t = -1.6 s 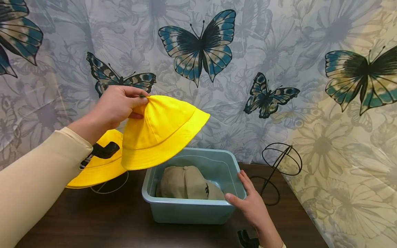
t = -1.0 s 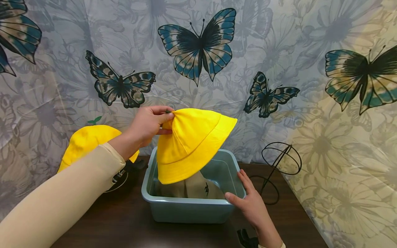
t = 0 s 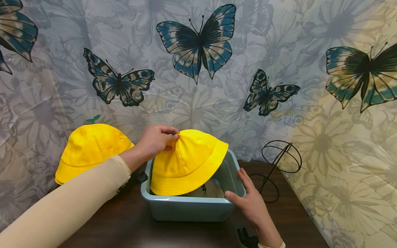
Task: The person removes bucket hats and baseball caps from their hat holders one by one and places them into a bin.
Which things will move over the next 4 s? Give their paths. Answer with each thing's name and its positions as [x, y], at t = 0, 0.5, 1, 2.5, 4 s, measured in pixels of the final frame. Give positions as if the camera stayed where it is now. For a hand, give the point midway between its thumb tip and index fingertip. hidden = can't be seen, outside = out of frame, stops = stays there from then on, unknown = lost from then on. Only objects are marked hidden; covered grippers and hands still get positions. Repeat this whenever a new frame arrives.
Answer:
yellow bucket hat with green sprout: [188, 162] [191, 169] [193, 175] [192, 180] [194, 182]
left hand: [183, 136] [192, 145] [201, 156] [198, 159] [182, 185]

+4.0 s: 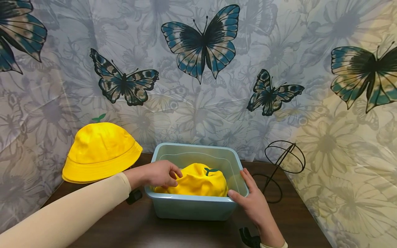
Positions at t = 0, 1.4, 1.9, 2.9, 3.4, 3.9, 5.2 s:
left hand: [185, 183] [118, 146] [98, 127] [108, 128] [109, 129] [110, 131] [105, 125]

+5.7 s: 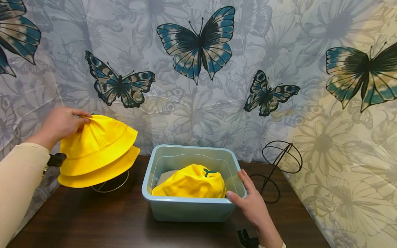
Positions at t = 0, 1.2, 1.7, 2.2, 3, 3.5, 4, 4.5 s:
yellow bucket hat with green sprout: [98, 143] [88, 118] [103, 112] [126, 108] [180, 142] [193, 156] [193, 163] [195, 169]
left hand: [92, 119] [70, 86] [85, 78] [113, 74] [173, 109] [191, 126] [196, 138] [200, 148]

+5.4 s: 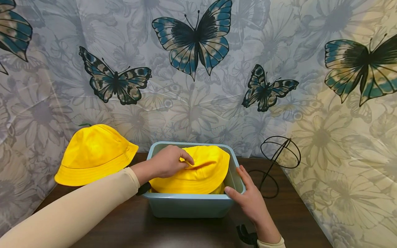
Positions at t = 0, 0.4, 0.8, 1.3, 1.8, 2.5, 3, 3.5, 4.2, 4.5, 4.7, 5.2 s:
left hand: [196, 167] [194, 175] [197, 161] [197, 155] [199, 165] [187, 157] [162, 158] [120, 149] [94, 138] [94, 135] [95, 133] [99, 131]

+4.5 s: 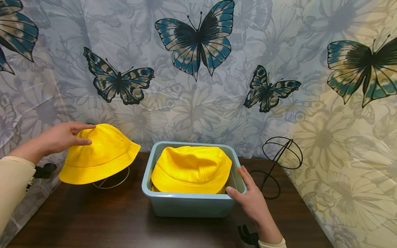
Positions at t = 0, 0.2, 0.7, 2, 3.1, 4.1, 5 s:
yellow bucket hat with green sprout: [99, 153] [99, 153] [100, 153] [100, 152] [103, 142] [91, 140] [82, 135]
left hand: [97, 134] [98, 133] [102, 130] [103, 131] [97, 119] [78, 113] [59, 107]

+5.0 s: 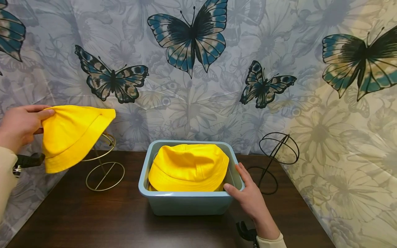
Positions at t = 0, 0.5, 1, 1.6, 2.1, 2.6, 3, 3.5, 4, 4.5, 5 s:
yellow bucket hat with green sprout: [74, 135] [70, 126] [83, 120] [113, 114] [145, 122] [168, 121] [183, 125] [193, 148] [193, 157] [193, 159] [193, 160]
left hand: [52, 106] [46, 95] [64, 86] [99, 80] [138, 92] [159, 91] [173, 96] [191, 121] [195, 133] [195, 137] [194, 141]

